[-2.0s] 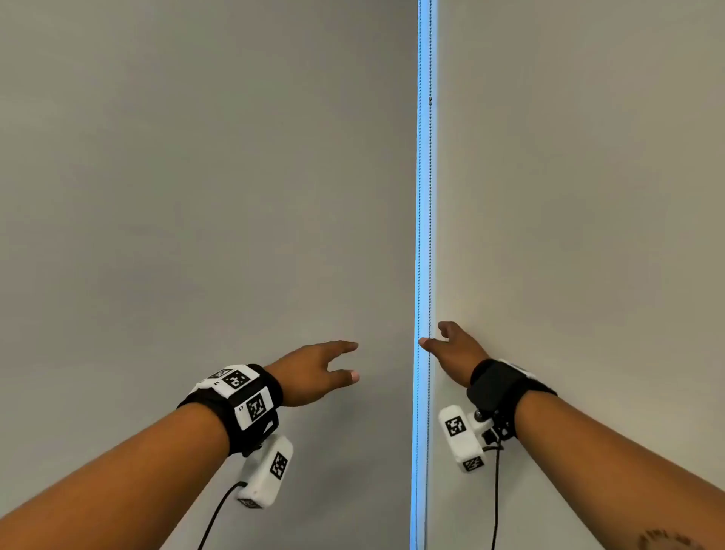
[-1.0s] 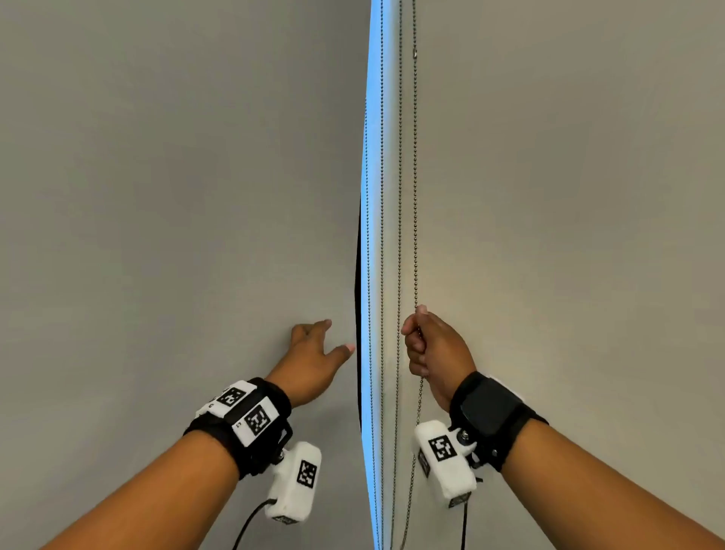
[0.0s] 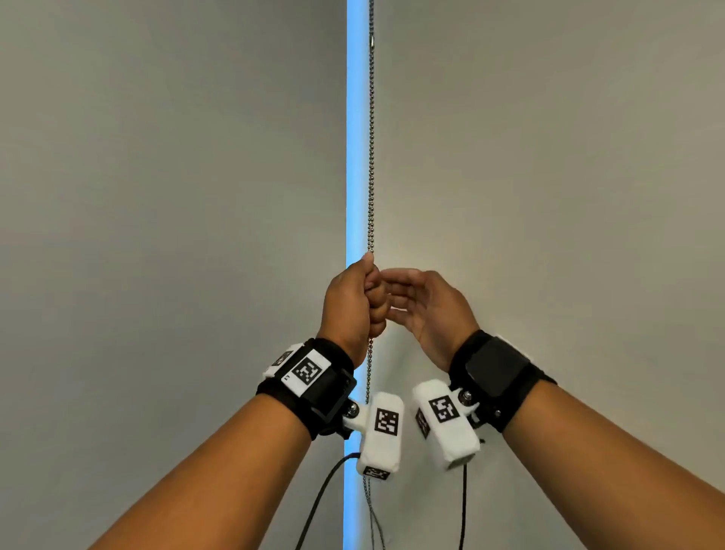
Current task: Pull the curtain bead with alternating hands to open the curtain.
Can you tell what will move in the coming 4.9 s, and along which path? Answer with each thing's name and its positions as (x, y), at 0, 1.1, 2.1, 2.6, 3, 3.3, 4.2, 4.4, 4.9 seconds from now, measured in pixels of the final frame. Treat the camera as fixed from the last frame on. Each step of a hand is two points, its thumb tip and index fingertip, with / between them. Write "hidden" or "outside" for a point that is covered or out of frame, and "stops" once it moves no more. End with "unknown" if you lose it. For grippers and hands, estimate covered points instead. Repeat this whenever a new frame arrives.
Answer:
metal bead chain: (370, 278) (386, 241) (378, 204) (408, 200) (396, 200) (360, 193) (400, 160) (400, 156) (377, 180)
grey roller blind: (173, 272) (144, 223) (139, 210) (129, 192) (134, 186) (131, 195) (90, 140) (95, 138) (99, 152)
left hand: (369, 260)/(360, 288) (377, 184)/(405, 208) (378, 207)/(379, 229) (355, 179)/(393, 204) (410, 139)/(419, 168) (370, 151)/(361, 183) (357, 77)/(407, 130) (392, 47)/(431, 95) (390, 121)/(386, 149)
right hand: (408, 274)/(380, 284) (396, 241)/(404, 279) (398, 98)/(375, 129) (424, 129)/(429, 171) (398, 192)/(400, 236) (411, 197)/(394, 207) (424, 75)/(430, 108) (422, 98)/(428, 133) (404, 224)/(388, 241)

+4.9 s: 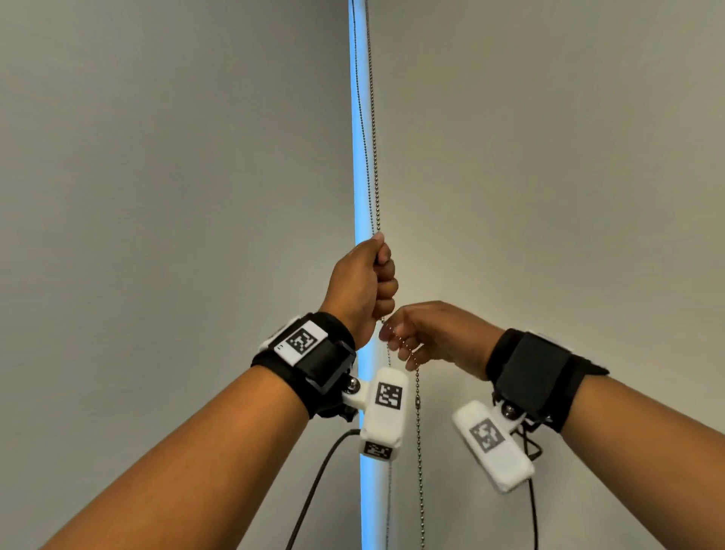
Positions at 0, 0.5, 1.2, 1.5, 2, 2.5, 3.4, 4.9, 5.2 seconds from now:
metal bead chain: (379, 272) (387, 269) (390, 270) (398, 276) (392, 276) (399, 269) (359, 275) (370, 255) (384, 246)
grey roller blind: (178, 272) (173, 281) (183, 284) (181, 284) (187, 288) (190, 285) (188, 286) (184, 267) (176, 260)
left hand: (383, 242)/(380, 264) (390, 291)/(392, 311) (373, 207)/(404, 235) (391, 230)/(406, 246) (395, 286)/(396, 305) (367, 246)/(399, 281) (362, 248)/(355, 270) (368, 220)/(371, 225) (386, 256)/(388, 268)
right hand: (398, 315)/(387, 327) (388, 200)/(385, 222) (393, 233)/(397, 257) (389, 277)/(399, 304) (392, 202)/(376, 224) (399, 220)/(406, 250) (388, 231)/(379, 251) (400, 264)/(374, 275) (394, 183)/(371, 198)

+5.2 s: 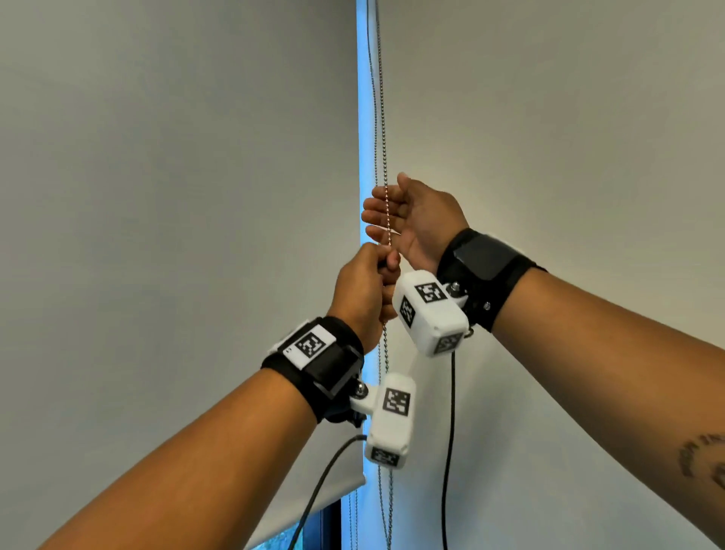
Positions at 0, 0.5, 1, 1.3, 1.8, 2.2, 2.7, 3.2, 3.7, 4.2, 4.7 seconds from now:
metal bead chain: (390, 249) (394, 269) (388, 259) (358, 268) (371, 275) (387, 272) (367, 284) (384, 254) (396, 259) (382, 259) (387, 250)
grey roller blind: (181, 261) (182, 258) (187, 253) (179, 245) (172, 231) (183, 212) (170, 207) (166, 201) (174, 175) (161, 148) (157, 142)
left hand: (392, 260)/(393, 271) (355, 237)/(387, 266) (382, 212)/(397, 225) (357, 233)/(356, 250) (368, 290)/(369, 305) (354, 232)/(387, 250) (367, 214)/(375, 229) (386, 246)/(389, 266) (356, 217)/(386, 243) (376, 221)/(387, 235) (388, 257)/(391, 271)
right hand: (401, 186)/(377, 201) (397, 240)/(400, 252) (378, 261)/(380, 282) (385, 259)/(369, 271) (375, 211)/(377, 225) (390, 243)/(393, 259) (367, 287)/(357, 306) (398, 167)/(375, 187) (397, 218)/(401, 234) (367, 278)/(370, 303) (390, 168)/(376, 186)

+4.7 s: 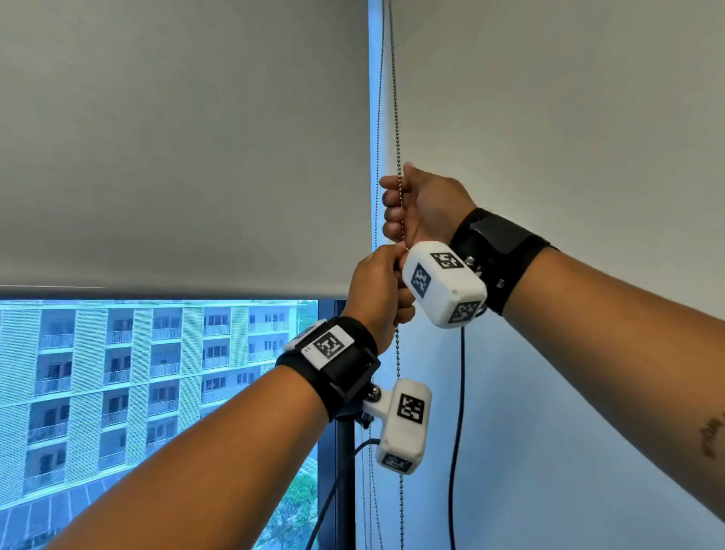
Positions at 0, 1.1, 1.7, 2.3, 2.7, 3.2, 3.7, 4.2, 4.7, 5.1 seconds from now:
metal bead chain: (402, 249) (381, 257) (401, 228) (409, 228) (389, 246) (404, 227) (413, 226) (395, 211) (398, 191) (408, 189)
grey roller blind: (186, 150) (193, 100) (192, 88) (213, 66) (223, 66) (221, 63) (229, 50) outside outside outside
left hand: (404, 256)/(407, 270) (382, 192)/(386, 207) (399, 239)/(411, 252) (391, 172)/(412, 194) (389, 203)/(393, 210) (411, 240)/(416, 242) (369, 189)/(394, 219) (393, 162)/(407, 175) (403, 208)/(407, 215) (397, 213)/(407, 225)
right hand: (405, 170)/(392, 188) (388, 262)/(373, 272) (407, 163)/(413, 175) (409, 213)/(416, 231) (410, 254)/(398, 267) (414, 151)/(398, 168) (419, 160)/(420, 181) (388, 212)/(398, 231) (414, 140)/(406, 155) (412, 151)/(415, 147)

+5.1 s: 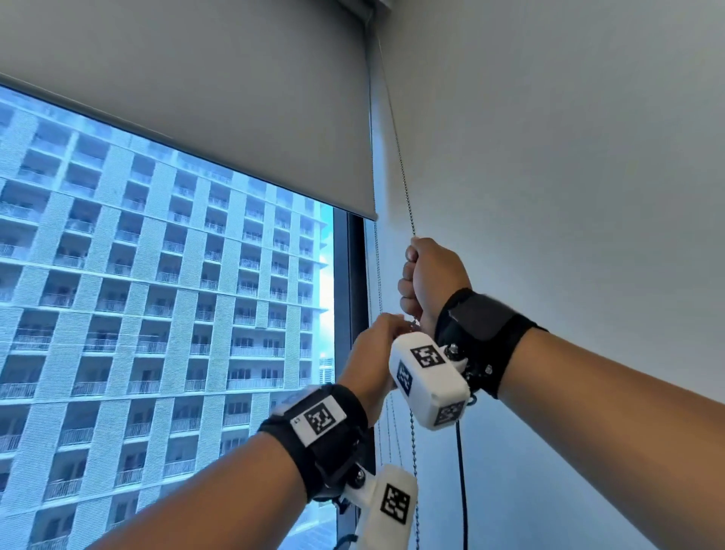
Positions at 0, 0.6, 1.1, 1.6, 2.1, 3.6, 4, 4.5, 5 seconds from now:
metal bead chain: (415, 301) (403, 299) (404, 320) (416, 329) (396, 318) (393, 309) (390, 301) (344, 352) (328, 385)
grey roller blind: (204, 81) (226, 72) (251, 90) (266, 84) (301, 86) (313, 67) (312, 85) (330, 141) hidden
left hand: (406, 325)/(416, 337) (395, 264)/(414, 278) (405, 331)/(406, 340) (408, 345)/(420, 365) (393, 283)/(408, 301) (389, 284)/(402, 296) (389, 300)/(393, 308) (344, 350)/(347, 368) (328, 390)/(333, 411)
right hand: (415, 263)/(418, 262) (402, 317)/(406, 337) (411, 310)/(401, 315) (412, 266)/(420, 279) (393, 334)/(404, 358) (384, 339)/(396, 373) (411, 273)/(401, 281) (385, 370)/(388, 376) (377, 406)/(391, 410)

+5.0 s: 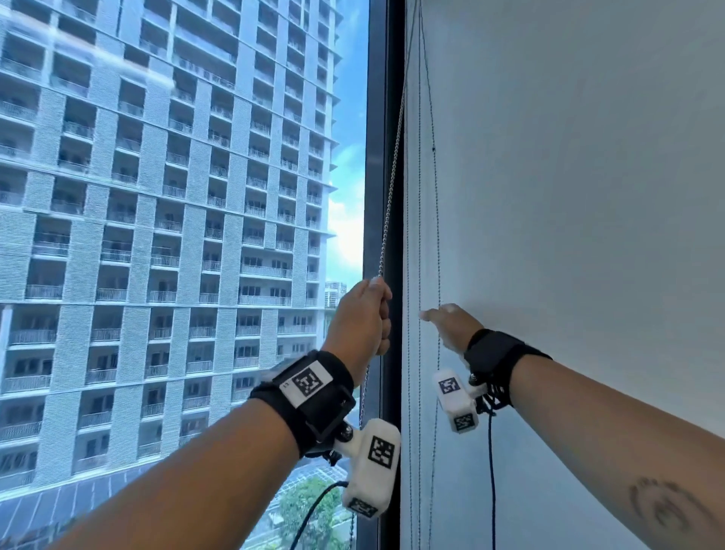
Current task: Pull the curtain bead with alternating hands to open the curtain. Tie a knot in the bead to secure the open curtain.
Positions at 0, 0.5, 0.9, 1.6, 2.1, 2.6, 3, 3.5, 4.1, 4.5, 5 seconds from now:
metal bead chain: (379, 278) (407, 342) (419, 394) (428, 488) (433, 544) (406, 463) (389, 458) (401, 433) (397, 434) (408, 430) (412, 429)
left hand: (379, 283)/(386, 303) (404, 355)/(411, 375) (415, 419)/(422, 435) (421, 519)/(428, 479) outside/(438, 525) (375, 505)/(374, 505) (382, 486)/(382, 483) (361, 429)/(347, 453) (375, 438)/(373, 415) (434, 487)/(424, 456) (442, 488)/(412, 464)
right hand: (417, 309)/(427, 316) (418, 303)/(395, 317) (422, 345)/(406, 355) (426, 511)/(413, 519) outside (422, 457)/(419, 474) (388, 433)/(386, 448) (411, 418)/(408, 433) (398, 442)/(398, 459) (417, 416)/(417, 431) (422, 428)/(400, 428)

